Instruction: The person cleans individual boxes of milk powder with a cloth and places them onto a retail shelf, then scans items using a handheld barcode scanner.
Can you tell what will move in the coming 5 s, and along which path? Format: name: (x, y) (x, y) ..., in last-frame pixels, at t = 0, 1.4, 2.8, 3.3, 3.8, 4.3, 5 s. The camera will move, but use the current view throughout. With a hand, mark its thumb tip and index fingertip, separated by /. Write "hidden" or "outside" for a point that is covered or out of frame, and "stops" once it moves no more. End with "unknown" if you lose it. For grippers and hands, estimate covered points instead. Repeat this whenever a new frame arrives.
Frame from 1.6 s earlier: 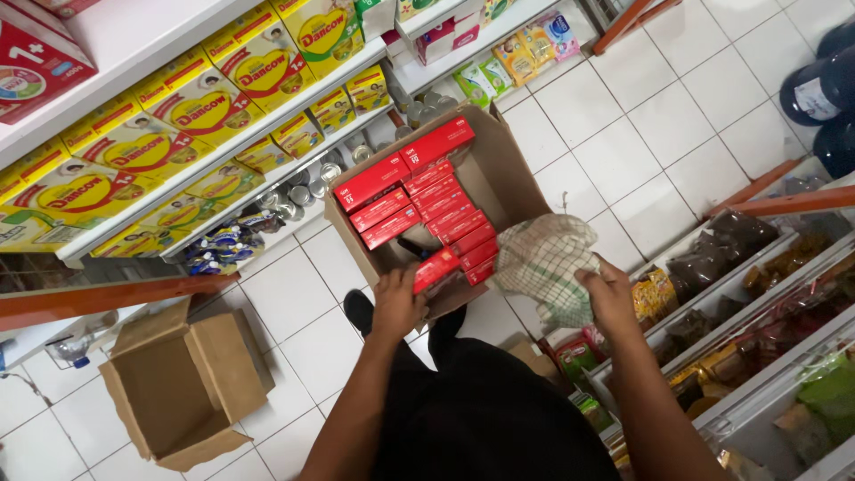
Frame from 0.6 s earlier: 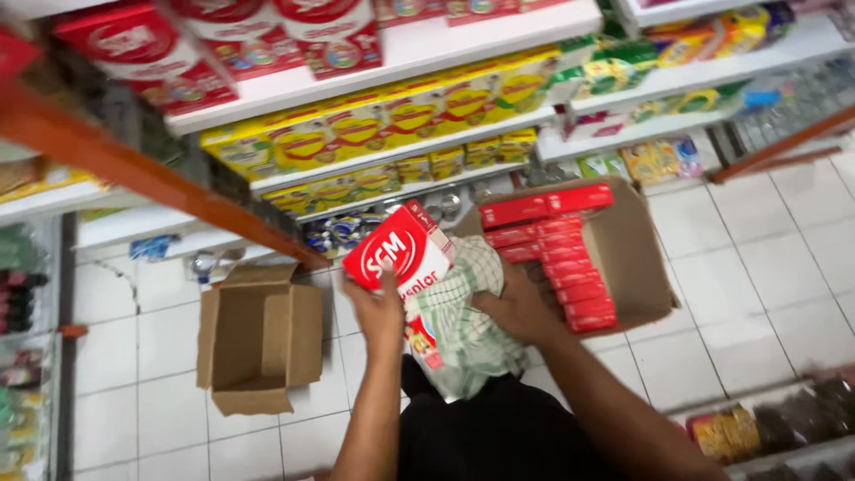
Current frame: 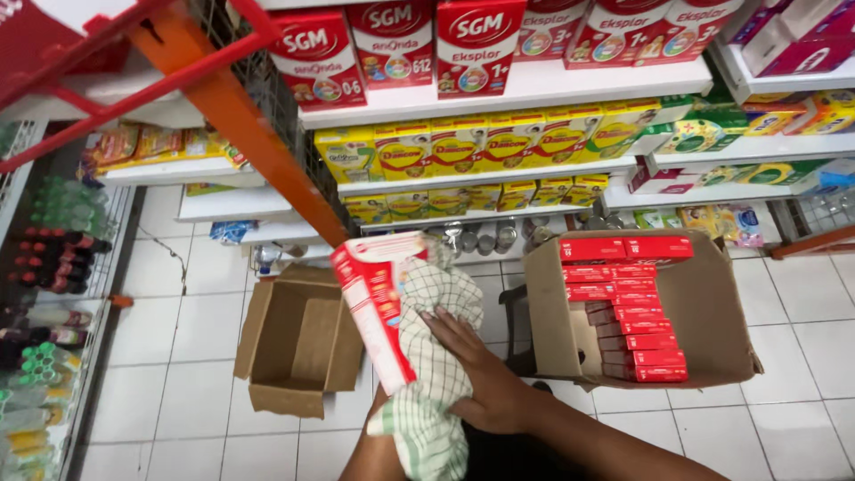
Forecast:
green and white checked cloth: (430, 361) (640, 316) (676, 333) stops
red SGM Eksplor 1+ milk box: (381, 307) (565, 241) (475, 192) (482, 91) (468, 77) (464, 87) (462, 92)
left hand: (450, 308)/(437, 285) (562, 230)/(558, 225) (430, 213)/(419, 184) (444, 100)/(430, 74) (433, 90)/(421, 55) (429, 87)/(419, 55) (444, 94)/(418, 54)
right hand: (446, 400)/(435, 316) (688, 305)/(683, 291) (491, 213)/(497, 185) (502, 111)/(513, 86) (495, 79)/(510, 54) (491, 83)/(507, 60) (490, 82)/(506, 61)

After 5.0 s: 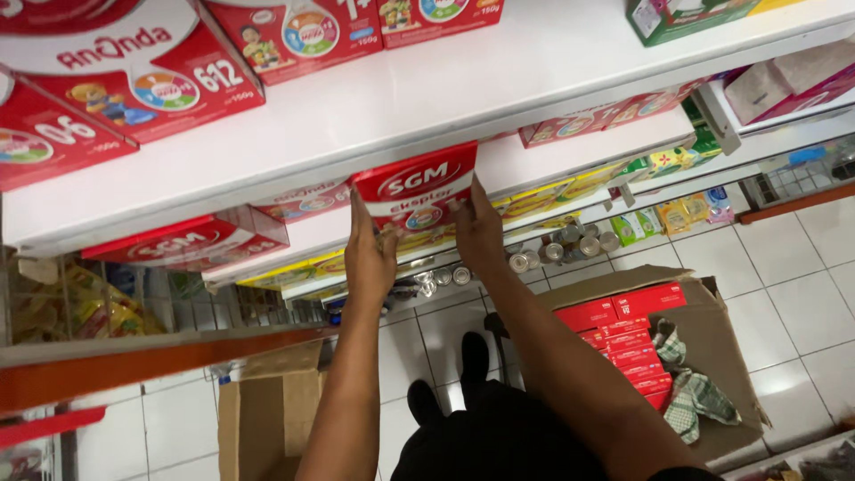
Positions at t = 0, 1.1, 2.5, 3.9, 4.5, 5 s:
green and white checked cloth: (691, 387) (691, 387) (691, 387) (691, 387) (691, 387) (677, 373)
red SGM Eksplor 1+ milk box: (418, 195) (454, 293) (665, 144) (683, 150) stops
left hand: (398, 224)/(354, 186) (427, 314)/(398, 277) (498, 237)/(473, 207) (484, 352)/(466, 326) outside (572, 441)/(560, 426)
right hand: (453, 199)/(466, 167) (483, 294)/(487, 261) (641, 173)/(643, 151) (621, 344)/(627, 332) (597, 428)/(601, 424) (659, 401)/(666, 391)

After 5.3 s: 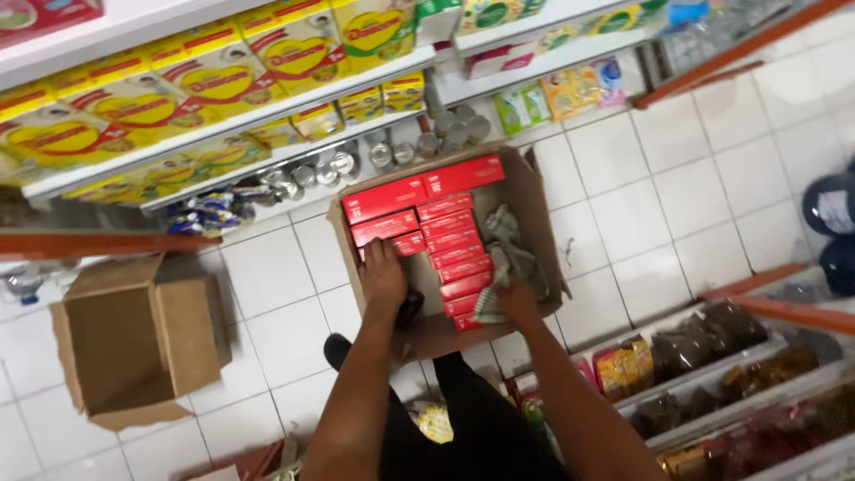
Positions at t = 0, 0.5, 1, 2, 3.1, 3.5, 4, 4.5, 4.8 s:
green and white checked cloth: (505, 263) (494, 324) (399, 320) (263, 470) (181, 477) (334, 353) (293, 368) (316, 333) (172, 376)
red SGM Eksplor 3+ milk box: (398, 246) (391, 240) (325, 383) (186, 403) (160, 475) outside (324, 465) outside outside
left hand: (396, 264)/(388, 244) (395, 267)/(372, 252) (268, 397)/(260, 364) (133, 403)/(179, 361) (221, 464)/(194, 429) outside/(107, 439) (298, 455)/(311, 363) outside/(140, 461) outside/(68, 464)
right hand: (496, 291)/(501, 288) (524, 346)/(503, 330) (386, 322)/(389, 287) (247, 467)/(225, 411) (182, 457)/(138, 432) (318, 368)/(297, 334) (298, 376)/(261, 329) (310, 373)/(295, 358) (190, 407)/(178, 389)

